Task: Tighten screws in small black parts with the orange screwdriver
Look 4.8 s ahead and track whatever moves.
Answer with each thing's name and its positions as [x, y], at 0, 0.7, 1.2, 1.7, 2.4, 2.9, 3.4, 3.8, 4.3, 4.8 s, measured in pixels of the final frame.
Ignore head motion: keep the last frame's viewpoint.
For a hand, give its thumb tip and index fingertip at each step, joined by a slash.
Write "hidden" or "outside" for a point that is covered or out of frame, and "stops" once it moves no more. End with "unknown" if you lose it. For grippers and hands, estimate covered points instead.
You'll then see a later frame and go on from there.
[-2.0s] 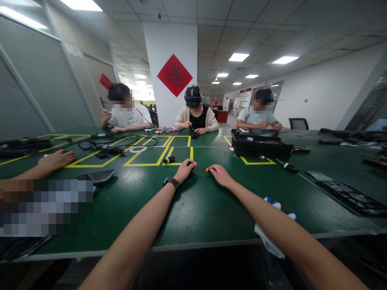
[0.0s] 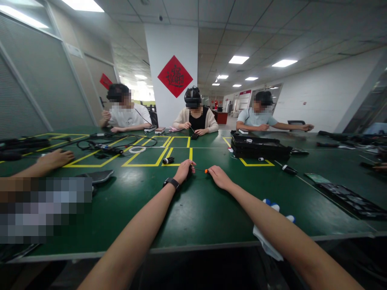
left hand: [192, 161]/[196, 165] [191, 161]/[195, 165] [193, 161]/[196, 165] [192, 161]/[196, 165] [193, 161]/[196, 165] [192, 161]/[196, 165] [196, 163]/[196, 165] [199, 167]/[196, 166] [192, 159]/[196, 165] [191, 161]/[196, 165]

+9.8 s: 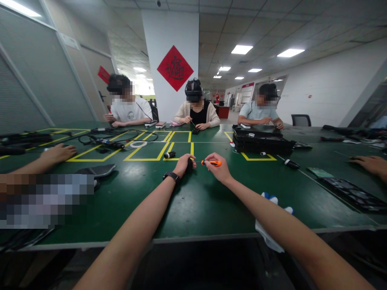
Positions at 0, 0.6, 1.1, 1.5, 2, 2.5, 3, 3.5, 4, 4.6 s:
orange and black screwdriver: [207, 162] [208, 163] [209, 164] [209, 163] [209, 162] [210, 161] [216, 159] [212, 161] [209, 162] [208, 165]
left hand: [191, 156]/[196, 158] [191, 155]/[196, 158] [190, 154]/[196, 158] [190, 154]/[196, 158] [199, 163]/[199, 159] [198, 162]/[197, 161] [197, 162]/[197, 161] [200, 167]/[196, 162] [196, 157]/[196, 161] [194, 156]/[196, 160]
right hand: [207, 163]/[206, 161] [209, 163]/[206, 163] [209, 163]/[206, 163] [210, 163]/[207, 163] [211, 162]/[207, 162] [213, 159]/[209, 161] [222, 155]/[216, 158] [217, 158]/[211, 160] [215, 160]/[209, 160] [211, 166]/[208, 166]

